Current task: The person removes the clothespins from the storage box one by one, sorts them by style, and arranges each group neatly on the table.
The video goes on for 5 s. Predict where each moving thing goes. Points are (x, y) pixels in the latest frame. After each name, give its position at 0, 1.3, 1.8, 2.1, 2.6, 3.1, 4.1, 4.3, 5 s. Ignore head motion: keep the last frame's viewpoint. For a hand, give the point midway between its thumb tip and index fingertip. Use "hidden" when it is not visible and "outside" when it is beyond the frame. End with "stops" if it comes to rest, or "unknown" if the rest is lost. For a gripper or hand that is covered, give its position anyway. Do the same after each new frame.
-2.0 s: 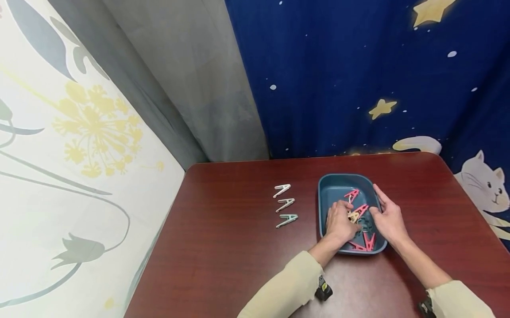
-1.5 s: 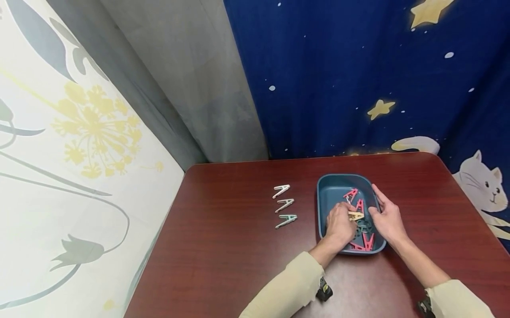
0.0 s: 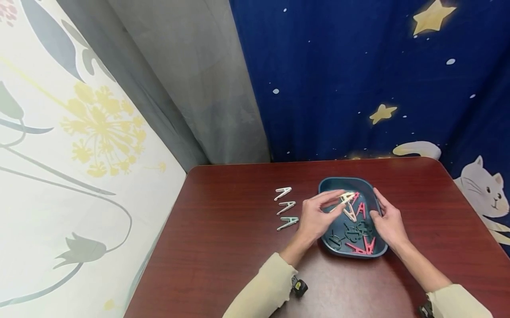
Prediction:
pale yellow clothespin: (347, 198) (291, 232) (293, 238) stops
left hand: (342, 199) (287, 233) (290, 240) (290, 241) (287, 231) (295, 178) (344, 202) (344, 205) (347, 208)

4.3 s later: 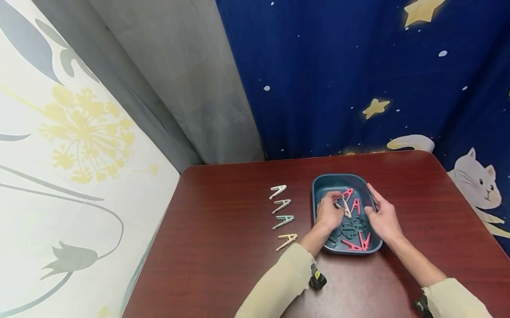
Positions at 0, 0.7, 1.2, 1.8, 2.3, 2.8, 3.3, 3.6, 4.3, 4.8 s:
cream clothespin: (346, 209) (350, 208) (357, 205) (354, 200) (356, 199) (351, 194) (320, 189) (302, 204) (291, 251) (290, 260)
left hand: (339, 202) (342, 205) (349, 199) (349, 197) (348, 193) (343, 189) (314, 184) (295, 199) (285, 244) (285, 255)

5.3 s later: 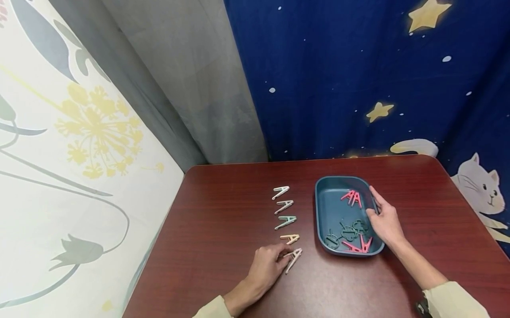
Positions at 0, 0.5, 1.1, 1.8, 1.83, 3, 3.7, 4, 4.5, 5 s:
left hand: (288, 255) (289, 254) (286, 199) (334, 175) (336, 175) (348, 196) (351, 200) (352, 201) (353, 198) (354, 194)

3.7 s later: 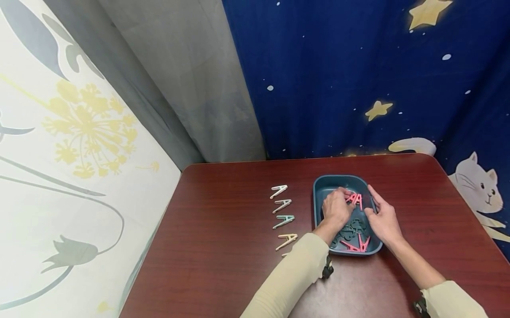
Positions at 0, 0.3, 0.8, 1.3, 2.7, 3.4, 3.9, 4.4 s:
pink clothespin: (351, 198) (351, 198) (353, 197) (354, 195) (277, 171) (260, 196) stops
left hand: (349, 199) (351, 200) (352, 197) (353, 193) (273, 171) (255, 195) (255, 198) (256, 199)

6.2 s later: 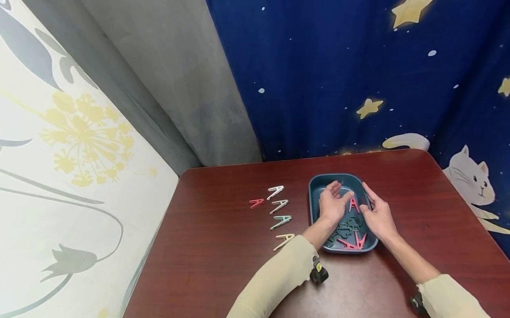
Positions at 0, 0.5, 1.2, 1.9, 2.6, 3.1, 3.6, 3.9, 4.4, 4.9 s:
pink clothespin: (353, 204) (353, 202) (354, 204) (351, 189) (304, 167) (266, 177) (256, 197) (257, 205) (261, 211) (261, 215)
left hand: (342, 186) (351, 199) (354, 202) (349, 188) (301, 166) (262, 176) (252, 197) (251, 206) (255, 212) (255, 214)

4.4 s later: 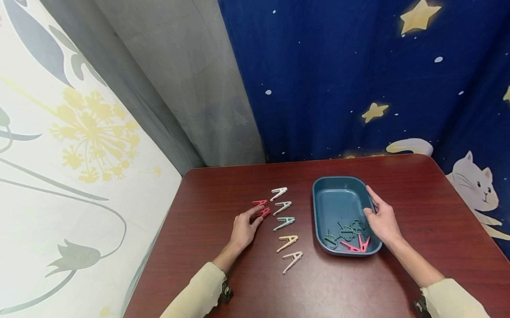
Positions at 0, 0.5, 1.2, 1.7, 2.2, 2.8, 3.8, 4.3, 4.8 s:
pink clothespin: (363, 244) (363, 244) (363, 244) (363, 244) (363, 244) (363, 244) (364, 243) (369, 233) (368, 233)
left hand: (259, 213) (259, 214) (259, 177) (303, 172) (352, 204) (359, 232) (359, 240) (362, 229) (362, 227)

